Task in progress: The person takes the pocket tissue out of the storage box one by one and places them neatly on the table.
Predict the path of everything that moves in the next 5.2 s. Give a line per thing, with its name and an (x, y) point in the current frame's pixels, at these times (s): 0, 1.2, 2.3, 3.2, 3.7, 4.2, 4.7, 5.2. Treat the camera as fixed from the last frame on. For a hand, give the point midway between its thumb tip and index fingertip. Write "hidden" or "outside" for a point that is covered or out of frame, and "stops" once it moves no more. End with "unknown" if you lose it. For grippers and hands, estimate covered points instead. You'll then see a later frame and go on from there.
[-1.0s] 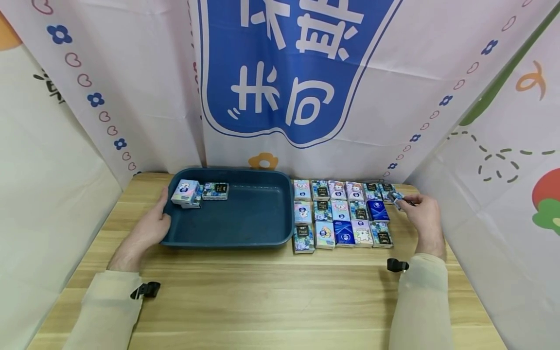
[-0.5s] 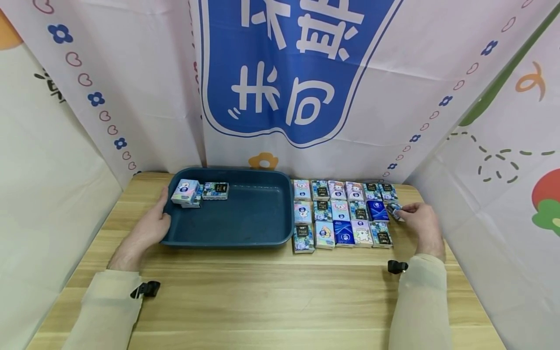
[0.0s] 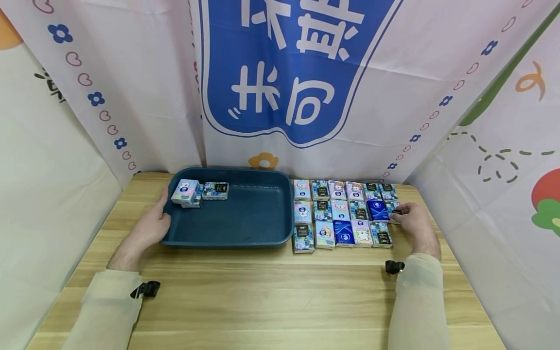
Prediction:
right hand: (388, 213) (363, 177) (262, 185) (211, 197) (205, 201) (206, 202) (199, 200) (179, 196)

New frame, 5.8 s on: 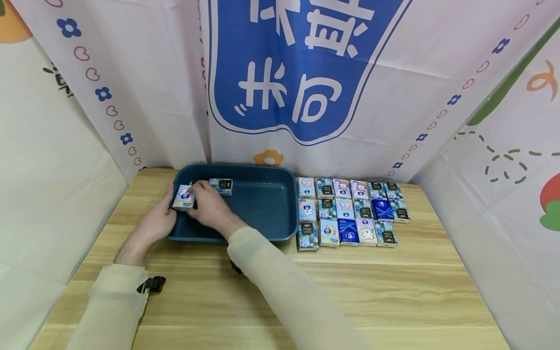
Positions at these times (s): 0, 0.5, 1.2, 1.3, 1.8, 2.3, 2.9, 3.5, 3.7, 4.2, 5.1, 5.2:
pastel tissue pack with blue logo: (185, 196) (192, 197) (221, 188) (227, 187) (259, 181) (300, 178) (352, 182) (385, 196) (391, 203) (402, 219) (407, 231) (406, 231)
right hand: (181, 199) (186, 196) (216, 188) (221, 187) (254, 182) (296, 179) (346, 182) (380, 195) (386, 200) (397, 215) (403, 230) (402, 231)

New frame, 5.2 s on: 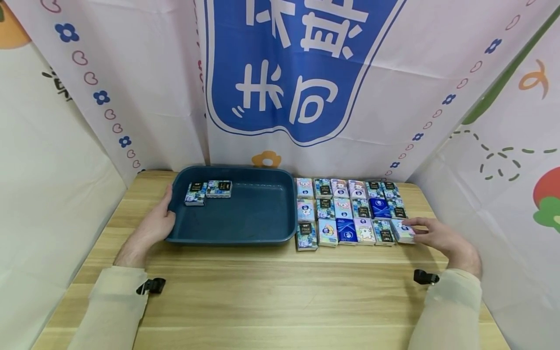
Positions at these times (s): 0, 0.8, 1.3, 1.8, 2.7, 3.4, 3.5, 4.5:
right hand: (400, 230) (367, 197) (323, 195) (284, 194) (231, 192) (199, 201) stops

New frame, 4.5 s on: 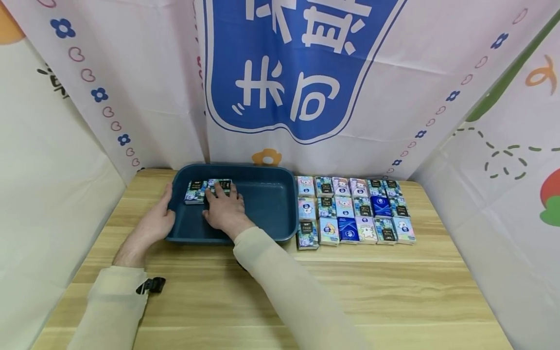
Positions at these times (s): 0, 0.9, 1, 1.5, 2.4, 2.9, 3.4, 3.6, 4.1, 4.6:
blue floral tissue pack with black label: (220, 186) (227, 205) (227, 207) (222, 208) (235, 202) (251, 198) (277, 201) (285, 204) (309, 217) (324, 233)
right hand: (197, 199) (216, 206) (217, 208) (216, 206) (230, 203) (246, 200) (271, 204) (278, 207) (301, 215) (309, 232)

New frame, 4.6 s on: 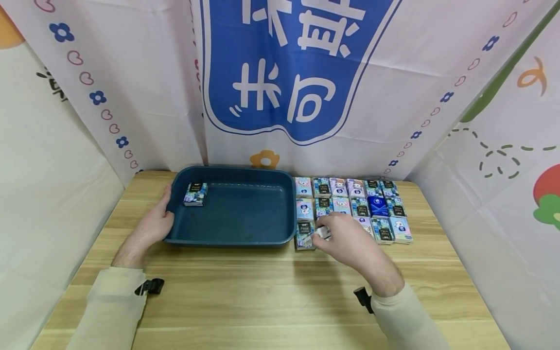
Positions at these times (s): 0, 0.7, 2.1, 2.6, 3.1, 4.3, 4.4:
blue floral tissue pack with black label: (321, 232) (309, 250) (308, 257) stops
right hand: (306, 233) (298, 249) (295, 265) (288, 245) (259, 227) (194, 204) (192, 202)

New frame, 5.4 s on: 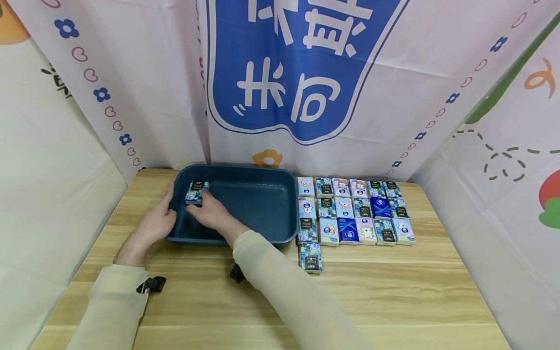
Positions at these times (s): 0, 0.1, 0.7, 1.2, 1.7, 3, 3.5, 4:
blue floral tissue pack with black label: (197, 192) (195, 192) (193, 190) (198, 193) (190, 201) (204, 207) (223, 203) (252, 202)
right hand: (189, 195) (188, 194) (180, 198) (190, 193) (189, 195) (199, 200) (217, 192) (248, 192)

